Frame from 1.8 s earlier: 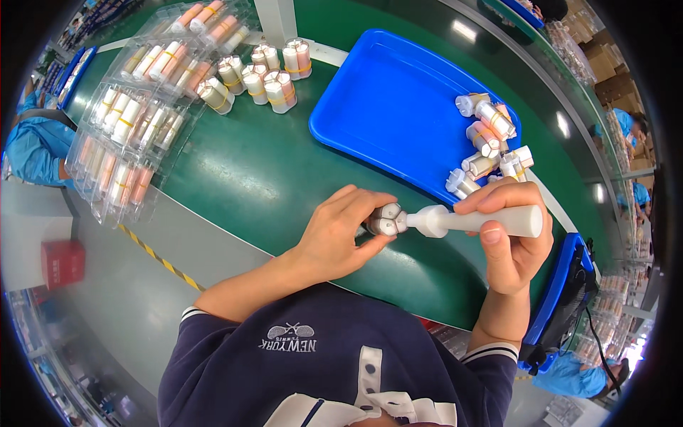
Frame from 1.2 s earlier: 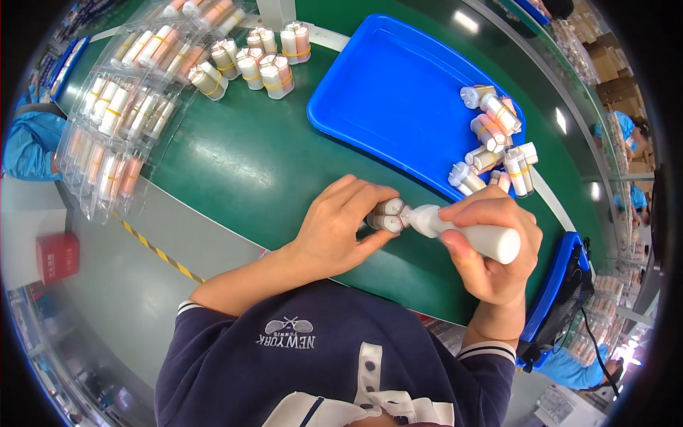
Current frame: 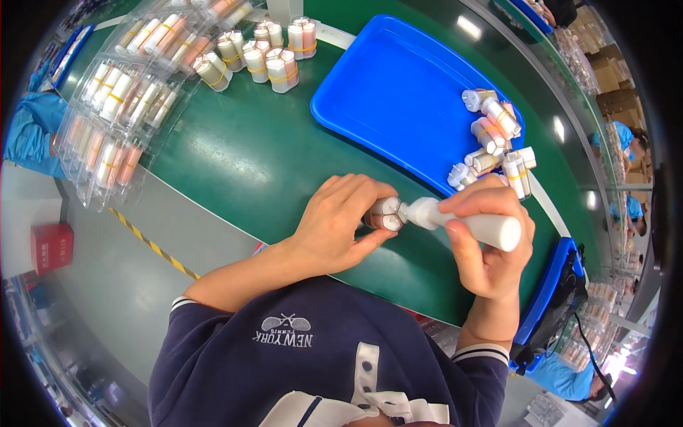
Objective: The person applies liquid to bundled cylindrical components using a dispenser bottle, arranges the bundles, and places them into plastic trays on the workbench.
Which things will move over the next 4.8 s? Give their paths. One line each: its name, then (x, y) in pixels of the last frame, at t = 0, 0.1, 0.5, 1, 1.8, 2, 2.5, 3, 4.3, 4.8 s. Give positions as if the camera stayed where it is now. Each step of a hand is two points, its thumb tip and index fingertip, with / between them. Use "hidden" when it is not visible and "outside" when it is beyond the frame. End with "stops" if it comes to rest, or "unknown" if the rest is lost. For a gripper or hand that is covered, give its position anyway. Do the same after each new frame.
white dispenser bottle: (462, 222) (458, 223) (485, 223) (468, 223) (523, 252) (526, 266) (431, 203) (383, 200) (370, 195) (367, 193)
banded bundle of tubes: (384, 213) (384, 213) (384, 214) (379, 211) (361, 177) (356, 173) (343, 184) (342, 158) (220, 100) (224, 95)
left hand: (388, 227)/(390, 198) (387, 228)/(389, 198) (378, 233)/(392, 176) (384, 227)/(391, 193) (365, 185)/(374, 154) (352, 164)/(369, 134) (375, 173)/(352, 153) (348, 175)/(327, 138) (259, 89)/(231, 80) (488, 123)/(507, 117)
right hand: (438, 221)/(457, 206) (433, 222)/(452, 209) (479, 227)/(492, 205) (461, 226)/(474, 206) (542, 262)/(544, 231) (555, 285)/(557, 253) (411, 203)/(424, 199) (379, 209)/(394, 198) (369, 205)/(384, 193) (368, 205)/(381, 192)

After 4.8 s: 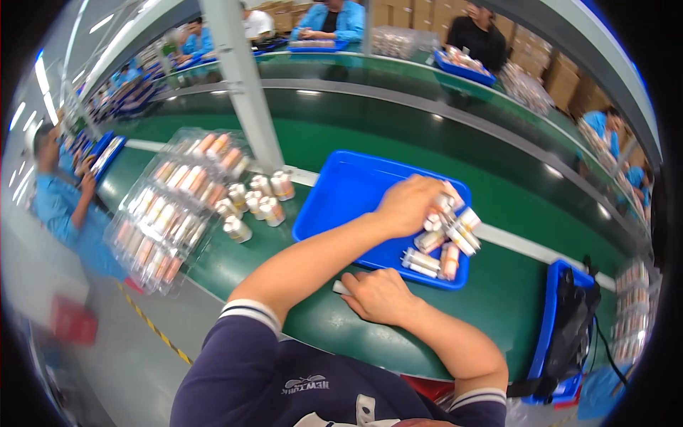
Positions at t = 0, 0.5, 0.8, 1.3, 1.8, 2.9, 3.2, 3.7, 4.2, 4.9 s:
white dispenser bottle: (345, 288) (351, 289) (408, 272) (442, 254) (441, 260) (393, 274) (388, 278) (407, 265) (396, 272) (394, 272)
banded bundle of tubes: (440, 201) (387, 191) (332, 259) (355, 284) (355, 290) stops
left hand: (431, 207)/(445, 193) (398, 205)/(394, 178) (342, 271)/(337, 236) (358, 296)/(361, 263) (363, 302)/(362, 267) (359, 304)/(350, 276) (360, 303)/(351, 275) (359, 305)/(355, 271) (359, 304)/(354, 280) (358, 305)/(356, 277)
right hand: (347, 297)/(355, 286) (351, 297)/(361, 284) (393, 266)/(406, 262) (444, 238)/(452, 224) (453, 245)/(459, 232) (384, 278)/(399, 256) (372, 285)/(385, 263) (407, 258)/(418, 242) (392, 273)/(402, 253) (386, 273)/(394, 257)

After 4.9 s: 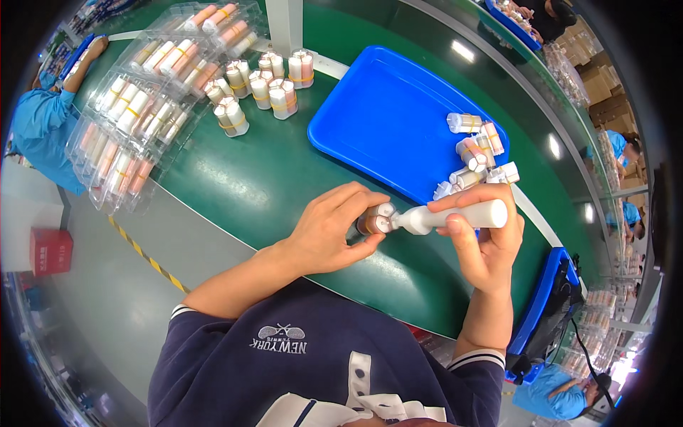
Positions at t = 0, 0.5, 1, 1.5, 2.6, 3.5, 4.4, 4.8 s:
white dispenser bottle: (450, 217) (450, 218) (443, 224) (504, 228) (541, 308) (519, 346) (445, 236) (453, 233)
banded bundle of tubes: (377, 219) (373, 220) (378, 223) (368, 204) (370, 191) (342, 196) (378, 229) (386, 232)
left hand: (377, 236)/(384, 203) (368, 236)/(385, 199) (368, 236)/(393, 195) (356, 198)/(375, 167) (363, 176)/(367, 150) (333, 192)/(349, 149) (371, 228)/(379, 176) (376, 234)/(378, 181)
right hand: (438, 214)/(455, 197) (448, 216)/(463, 199) (426, 223)/(441, 207) (516, 221)/(512, 211) (537, 353)/(537, 349) (518, 411)/(505, 417) (415, 251)/(384, 210) (424, 257)/(395, 245)

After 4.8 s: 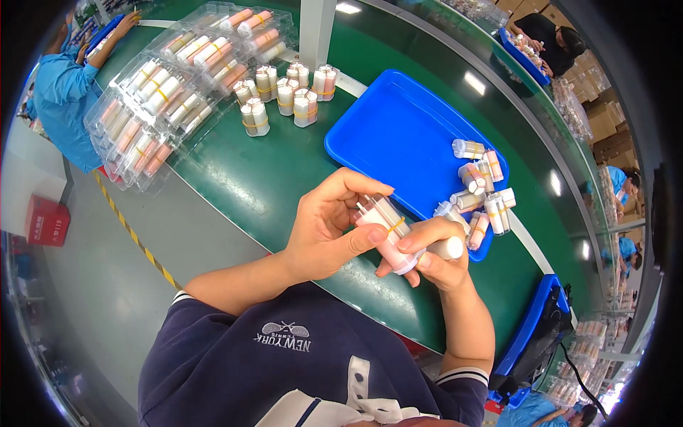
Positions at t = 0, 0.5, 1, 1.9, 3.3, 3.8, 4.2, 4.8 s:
white dispenser bottle: (450, 241) (448, 229) (456, 225) (404, 246) stops
banded bundle of tubes: (255, 117) (255, 117) (255, 117) (255, 117) (114, 138) hidden hidden hidden
banded bundle of tubes: (391, 234) (389, 229) (397, 238) (266, 137) (132, 128) (134, 130) (131, 137) (127, 147)
left hand: (381, 234)/(386, 189) (379, 238)/(374, 192) (377, 246)/(382, 236) (280, 157)/(248, 107) (141, 140)/(131, 113) (146, 131)/(128, 97) (160, 124)/(147, 102) (265, 115)/(260, 62)
right hand: (422, 262)/(397, 249) (425, 241)/(399, 198) (424, 243)/(408, 205) (376, 231)/(368, 230) (383, 227)/(374, 226) (382, 230)/(373, 228) (379, 233)/(370, 231) (377, 233)/(369, 232)

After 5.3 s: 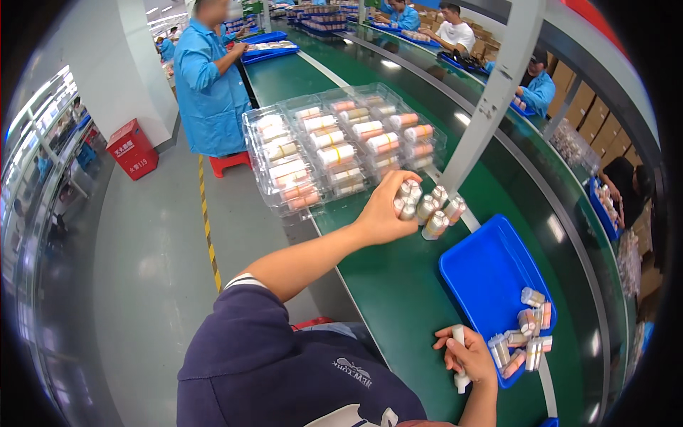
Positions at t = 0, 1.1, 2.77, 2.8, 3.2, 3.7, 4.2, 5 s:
banded bundle of tubes: (439, 197) (439, 197) (439, 197) (439, 197) (439, 197) (447, 198) (380, 78) hidden
left hand: (414, 218)/(418, 181) (318, 120)/(319, 104) (394, 102)/(379, 89) (394, 101)/(378, 88) (412, 106)/(415, 95) (438, 209)/(447, 195) (383, 90)/(367, 72) (449, 147)/(462, 145)

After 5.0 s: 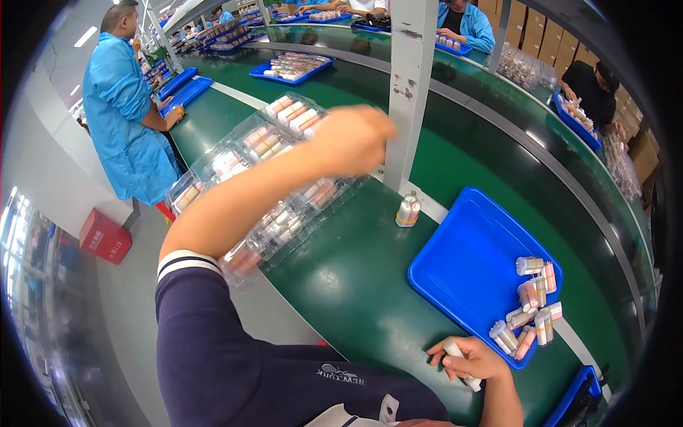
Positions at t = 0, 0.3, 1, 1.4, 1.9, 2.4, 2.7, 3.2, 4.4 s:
white dispenser bottle: (461, 365) (465, 367) (463, 364) (461, 367) (455, 358) (562, 323) (551, 315) (549, 315) (516, 349)
banded bundle of tubes: (408, 210) (413, 214) (261, 130) hidden hidden hidden hidden hidden hidden
banded bundle of tubes: (528, 296) (528, 296) (528, 296) (528, 296) (528, 296) (529, 294) (510, 279) hidden (460, 280)
banded bundle of tubes: (521, 317) (521, 317) (521, 317) (521, 317) (521, 317) (521, 317) (521, 317) (520, 313) (462, 328)
banded bundle of tubes: (544, 327) (544, 327) (544, 327) (544, 327) (544, 327) (541, 326) (539, 316) (535, 316) (488, 345)
left hand: (376, 144)/(390, 135) (406, 222)/(413, 201) (267, 138)/(263, 126) (259, 134)/(253, 135) (413, 191)/(431, 170) (508, 307)/(531, 304) (495, 294)/(512, 280) (510, 322)/(499, 307) (451, 325)/(460, 306)
right hand: (443, 360)/(431, 354) (448, 360)/(435, 353) (445, 356)/(433, 349) (442, 357)/(431, 352) (443, 370)/(432, 358) (548, 334)/(559, 322) (536, 333)/(551, 312) (533, 329)/(548, 315) (488, 361)/(509, 334)

